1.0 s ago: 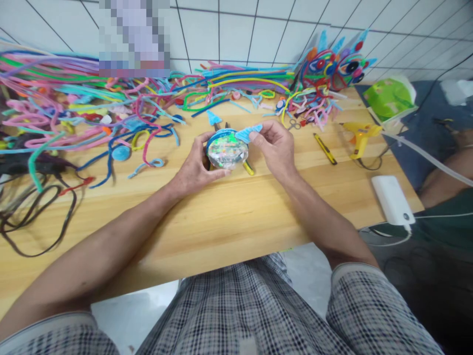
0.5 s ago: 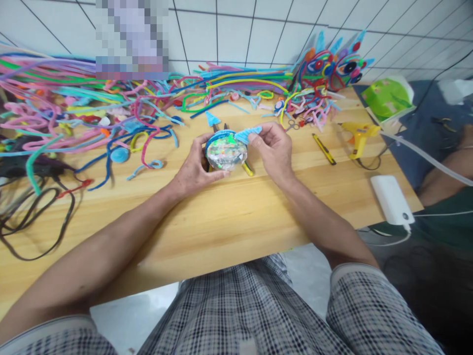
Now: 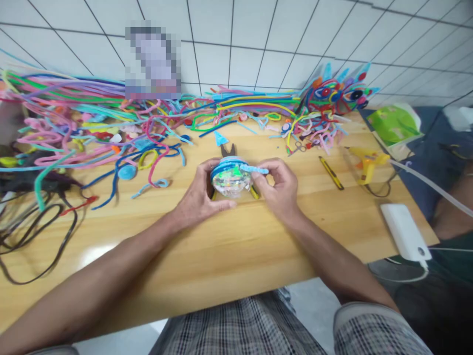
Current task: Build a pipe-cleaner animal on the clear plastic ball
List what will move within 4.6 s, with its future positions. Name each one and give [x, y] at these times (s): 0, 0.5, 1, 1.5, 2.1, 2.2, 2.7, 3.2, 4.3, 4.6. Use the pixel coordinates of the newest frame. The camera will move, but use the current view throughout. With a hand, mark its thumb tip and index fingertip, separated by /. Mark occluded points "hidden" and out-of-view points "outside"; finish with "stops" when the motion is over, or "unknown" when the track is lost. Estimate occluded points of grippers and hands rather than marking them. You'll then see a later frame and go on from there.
light blue pipe-cleaner triangle ear: [253, 170] [254, 181] [256, 186] [257, 186] [256, 185] [256, 185] [252, 176] [251, 172] [251, 172] [252, 181]
left hand: [237, 207]/[222, 164] [234, 203]/[225, 164] [231, 203]/[226, 166] [232, 203]/[227, 167] [232, 203]/[227, 166] [233, 205]/[227, 166] [242, 182]/[248, 170] [242, 174]/[243, 174] [243, 176]/[244, 175] [240, 186]/[244, 182]
right hand: [255, 172]/[256, 171] [258, 181]/[252, 179] [259, 186]/[251, 183] [258, 186]/[247, 180] [256, 184]/[246, 180] [256, 183]/[246, 180] [251, 177]/[246, 177] [256, 175]/[257, 177] [255, 174]/[257, 179] [258, 183]/[252, 183]

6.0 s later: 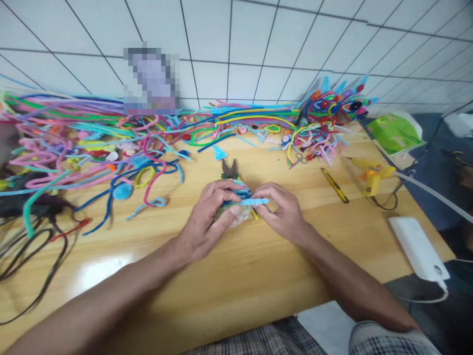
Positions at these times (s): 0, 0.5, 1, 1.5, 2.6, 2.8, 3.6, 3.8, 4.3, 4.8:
clear plastic ball wrapped in pipe cleaners: [236, 202] [237, 197] [233, 195] stops
light blue pipe-cleaner triangle ear: [253, 202] [251, 188] [249, 183] [251, 182] stops
left hand: [239, 210]/[244, 204] [240, 194]/[239, 192] [237, 187]/[237, 188] [241, 186]/[239, 186] [179, 145]/[195, 168] [173, 148]/[178, 178] [181, 166]/[173, 188] [200, 222]/[190, 212] [347, 226]/[281, 238] [401, 305]/[332, 278]
right hand: [255, 201]/[251, 202] [251, 194]/[254, 194] [249, 190]/[256, 193] [249, 186]/[254, 190] [264, 181]/[262, 175] [261, 184]/[261, 179] [262, 183]/[263, 177] [266, 177]/[263, 171] [264, 174]/[259, 170] [262, 175]/[259, 170]

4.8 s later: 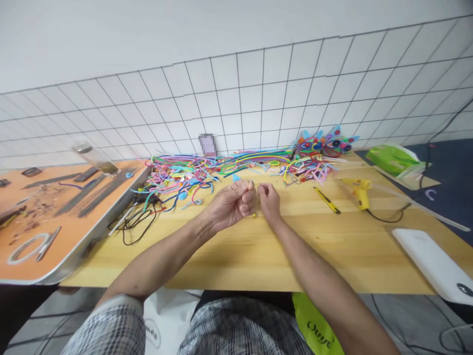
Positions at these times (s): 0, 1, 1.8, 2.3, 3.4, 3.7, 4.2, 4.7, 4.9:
light blue pipe-cleaner triangle ear: [236, 178] [236, 178] [236, 178] [236, 178] [228, 174] [224, 186] [228, 197] [229, 186] [229, 186]
left hand: [256, 186]/[248, 190] [235, 180]/[228, 196] [237, 180]/[230, 198] [192, 145]/[192, 164] [229, 177]/[229, 175] [231, 191]/[227, 194] [231, 202]/[224, 207] [228, 189]/[225, 192] [227, 190]/[223, 193]
right hand: [259, 187]/[259, 186] [255, 183]/[252, 174] [251, 175]/[246, 166] [273, 193]/[270, 189] [273, 195]/[268, 196] [255, 194]/[254, 189] [247, 207]/[249, 204] [259, 204]/[259, 202] [258, 205]/[258, 203]

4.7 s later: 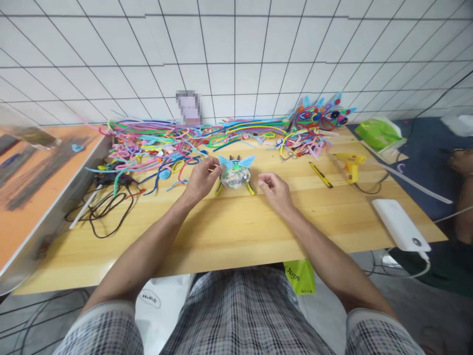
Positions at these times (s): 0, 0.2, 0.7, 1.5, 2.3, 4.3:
right hand: [259, 182]/[258, 180] [257, 183]/[256, 180] [247, 183]/[253, 168] [234, 186]/[239, 166] unknown

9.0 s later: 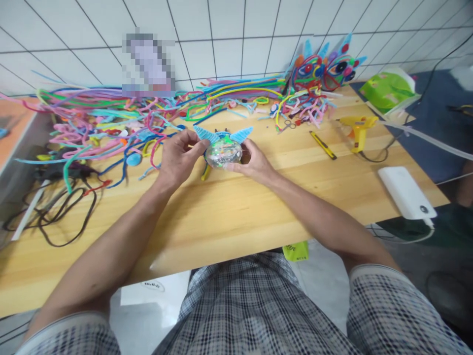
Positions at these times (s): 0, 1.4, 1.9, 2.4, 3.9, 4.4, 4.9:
light blue pipe-cleaner triangle ear: [204, 134] [198, 127] [186, 121] [177, 99] [155, 18] stops
yellow hot glue gun: [359, 127] [359, 127] [363, 116] [371, 35] [274, 16] [269, 5] [269, 9]
left hand: [210, 139]/[200, 147] [203, 133]/[193, 143] [195, 127]/[186, 137] [179, 99]/[174, 124] outside/[165, 77] [155, 1]/[165, 81] outside/[167, 80]

